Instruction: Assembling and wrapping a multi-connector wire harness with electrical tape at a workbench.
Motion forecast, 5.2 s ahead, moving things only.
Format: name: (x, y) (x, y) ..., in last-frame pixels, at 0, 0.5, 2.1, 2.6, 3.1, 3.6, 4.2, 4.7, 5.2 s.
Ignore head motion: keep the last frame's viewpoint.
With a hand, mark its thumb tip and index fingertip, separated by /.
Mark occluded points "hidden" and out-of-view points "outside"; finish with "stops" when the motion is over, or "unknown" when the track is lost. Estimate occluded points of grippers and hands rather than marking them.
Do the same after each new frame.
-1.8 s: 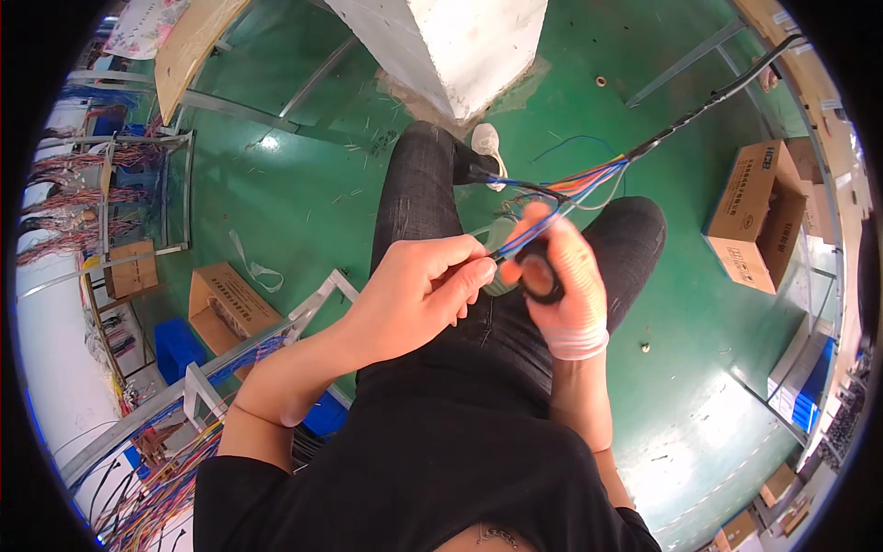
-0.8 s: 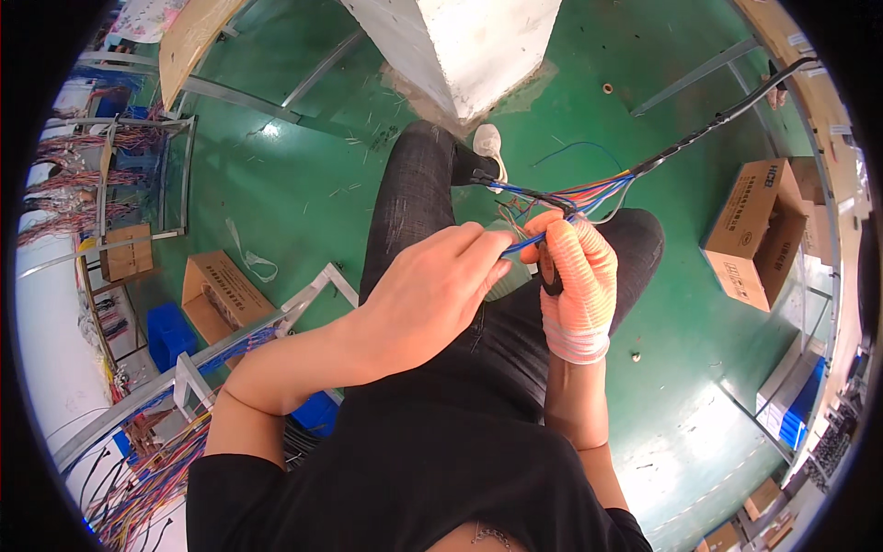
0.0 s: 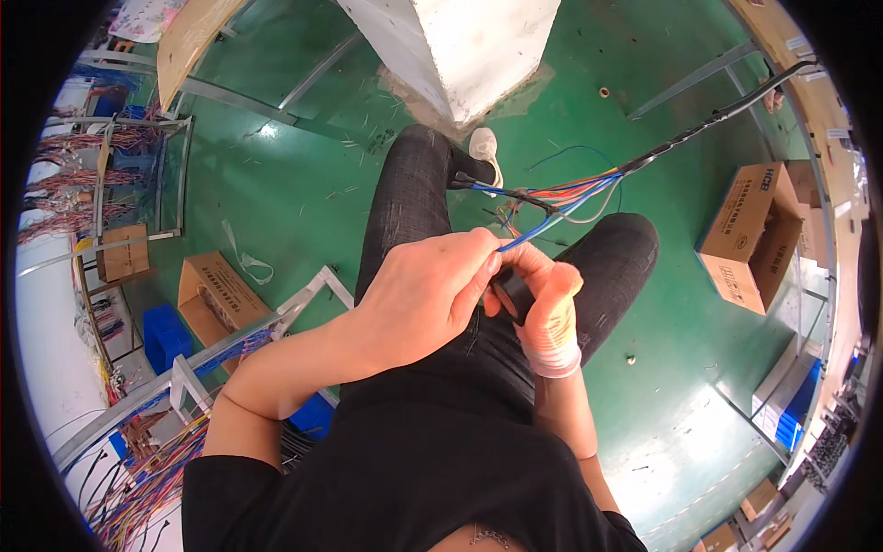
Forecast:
black electrical tape roll: (512, 294) (529, 268) (542, 254) (513, 236) (540, 235) (522, 237) (526, 239) (543, 248) (560, 257)
multicolored wire harness: (582, 192) (591, 192) (573, 177) (591, 205) (597, 184) (603, 203) stops
left hand: (493, 262)/(480, 265) (496, 266)/(491, 267) (492, 250)/(489, 240) (514, 268)/(506, 272) (503, 278)/(507, 259) (514, 285)/(517, 274) (508, 267)/(502, 260) (508, 248)/(517, 227) (536, 254)/(537, 241)
right hand: (553, 249)/(489, 256) (592, 218)/(492, 241) (526, 269)/(551, 235) (521, 270)/(537, 235) (527, 249)/(555, 236) (535, 242)/(527, 207) (523, 246)/(520, 195) (549, 252)/(542, 247) (560, 252)/(562, 254)

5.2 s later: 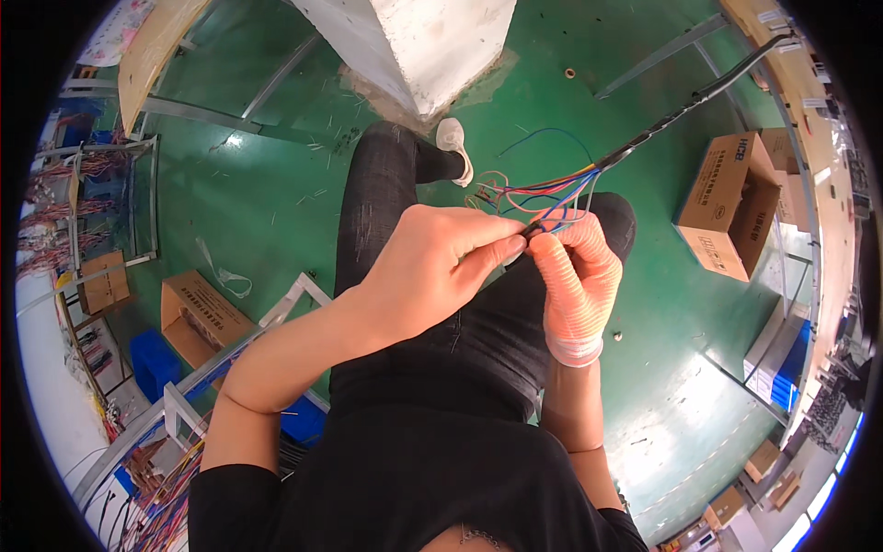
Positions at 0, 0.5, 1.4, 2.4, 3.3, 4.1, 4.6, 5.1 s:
black electrical tape roll: (537, 247) (554, 255) hidden (550, 257) (532, 202) (534, 217) (552, 227) (557, 245)
multicolored wire harness: (573, 184) (570, 184) (573, 183) (568, 179) (591, 192) (588, 209) (590, 223) (605, 248)
left hand: (512, 246)/(512, 233) (543, 242)/(542, 260) (517, 246)/(513, 244) (517, 238)/(511, 233) (531, 255)/(524, 264) (533, 267)/(539, 257) (523, 266)/(547, 240) (552, 289)/(556, 274)
right hand: (537, 242)/(539, 243) (558, 229)/(545, 227) (532, 237)/(535, 230) (561, 288)/(525, 215) (506, 238)/(543, 193) (550, 272)/(554, 262) (545, 276)/(547, 282) (569, 311)/(576, 315)

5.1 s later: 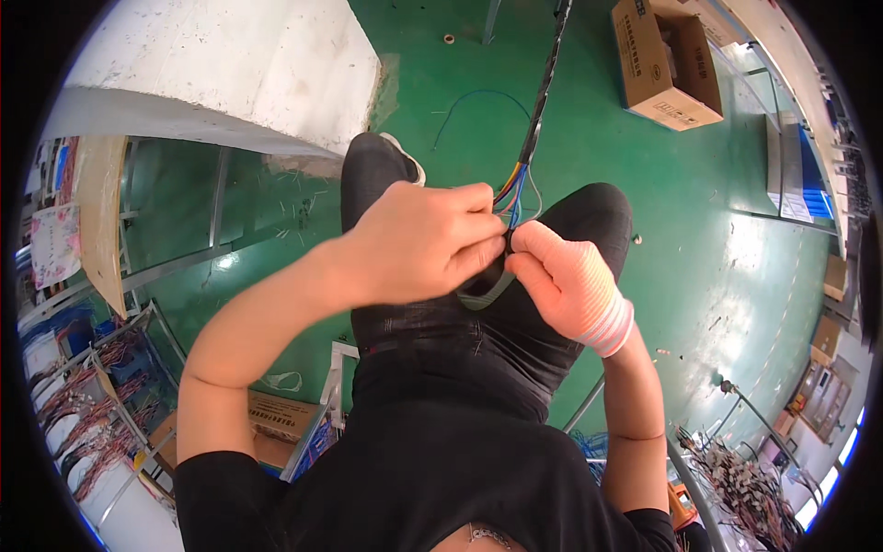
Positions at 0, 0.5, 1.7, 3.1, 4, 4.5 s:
black electrical tape roll: (466, 212) (480, 223) (527, 277) (524, 239) hidden hidden
multicolored wire harness: (516, 185) (515, 185) (537, 200) (478, 180) (528, 203) (642, 245)
left hand: (487, 251)/(488, 235) (512, 266)/(491, 236) (535, 248)/(530, 243) (453, 247)/(458, 229) (494, 243)/(499, 258) (624, 259)/(642, 227)
right hand: (518, 260)/(526, 260) (514, 263)/(521, 259) (501, 315)/(536, 232) (504, 213)/(510, 204) (524, 294)/(523, 290) (586, 483)/(580, 486)

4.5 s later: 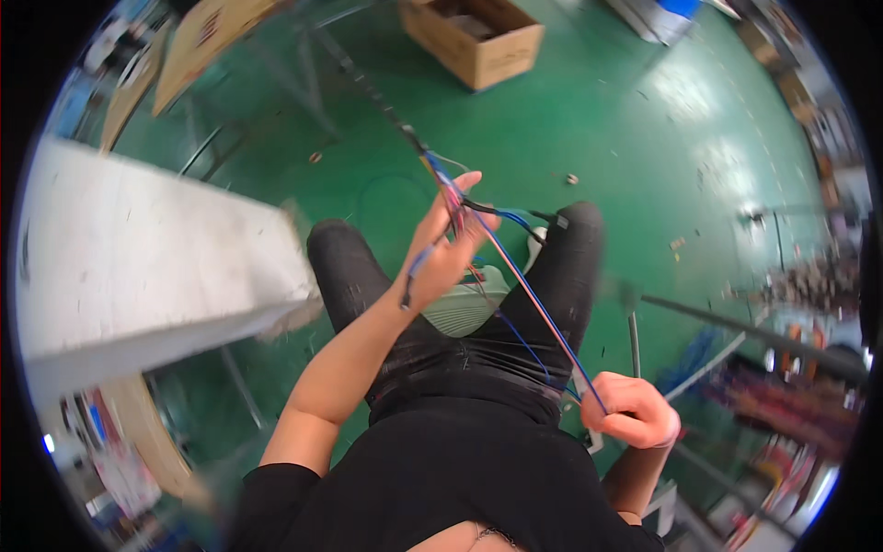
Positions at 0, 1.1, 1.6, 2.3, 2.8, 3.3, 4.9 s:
black electrical tape roll: hidden hidden (663, 450) (733, 364) hidden hidden outside
multicolored wire harness: (455, 200) (669, 355) (682, 375) (604, 274) (423, 18) outside outside
left hand: (471, 219)/(467, 183) (691, 418)/(692, 412) (680, 428)/(685, 425) (703, 338)/(696, 348) outside/(479, 8) outside outside
right hand: (602, 419)/(601, 425) (682, 416)/(691, 409) (685, 432)/(686, 427) (723, 335)/(728, 315) outside outside outside

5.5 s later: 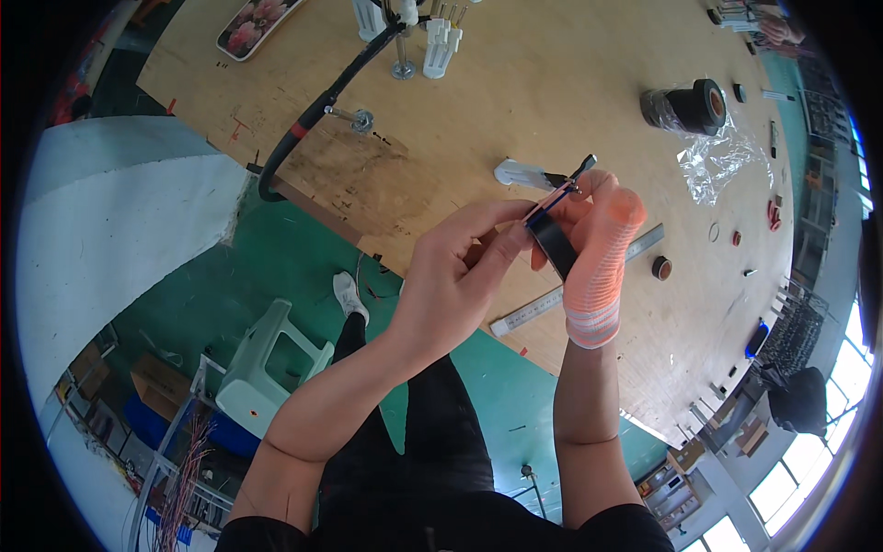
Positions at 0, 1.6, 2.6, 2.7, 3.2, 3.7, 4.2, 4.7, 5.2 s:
black electrical tape roll: (553, 244) (512, 187) (449, 279) (466, 249) (463, 274) (450, 310) (388, 365) (420, 346) (414, 362)
multicolored wire harness: (530, 217) (493, 251) (467, 271) (495, 261) (479, 280) (450, 311) (416, 332) (422, 365) (419, 376)
left hand: (526, 236)/(529, 210) (500, 255)/(498, 256) (473, 267)/(475, 261) (490, 275)/(493, 271) (469, 299)/(474, 294) (437, 328)/(444, 330) (407, 350)/(418, 353) (402, 384)/(415, 387) (406, 394)/(414, 396)
right hand: (630, 184)/(575, 192) (507, 185)/(497, 172) (508, 284)/(511, 256) (524, 218)/(506, 210) (495, 234)/(485, 235) (497, 278)/(483, 270) (459, 341)/(468, 314) (468, 311)/(476, 292) (452, 326)/(441, 315)

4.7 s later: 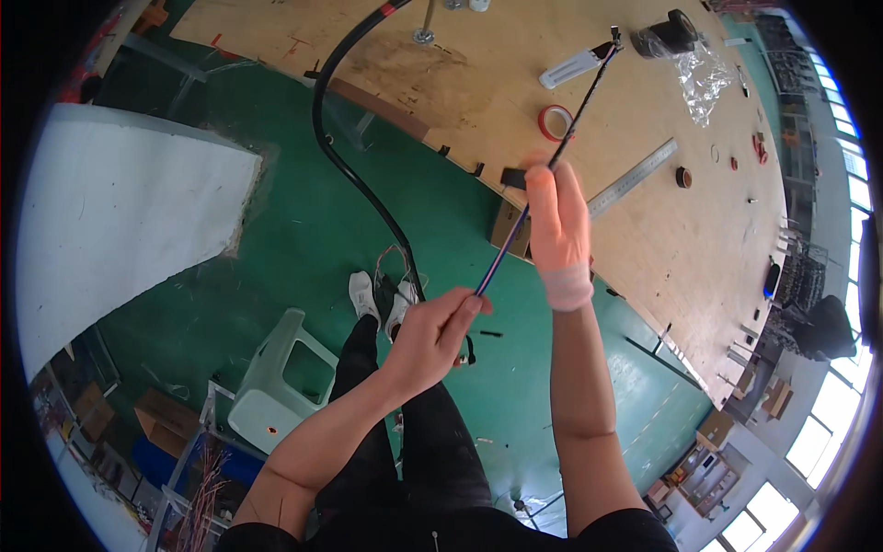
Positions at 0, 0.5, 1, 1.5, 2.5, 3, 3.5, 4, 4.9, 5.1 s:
black electrical tape roll: (517, 179) (505, 219) (493, 266) (471, 285) (433, 256) (433, 256) (433, 256) (433, 256) (455, 302) (445, 300)
multicolored wire harness: (488, 276) (485, 293) (466, 297) (444, 297) (442, 337) (413, 363) (429, 347) (426, 346) (423, 335) (415, 333)
left hand: (470, 299)/(480, 310) (474, 317)/(480, 325) (454, 315)/(459, 310) (441, 312)/(434, 300) (445, 367)/(459, 322) (413, 373)/(408, 353) (403, 352)/(429, 325) (432, 368)/(438, 372) (417, 354)/(413, 366) (412, 350)/(411, 362)
right hand: (541, 177)/(538, 173) (521, 211)/(503, 211) (514, 244)/(504, 242) (495, 269)/(495, 262) (503, 289)/(485, 326) (433, 337)/(408, 340) (419, 361)/(402, 370) (430, 373)/(443, 314) (496, 306)/(496, 275) (485, 305)/(496, 266)

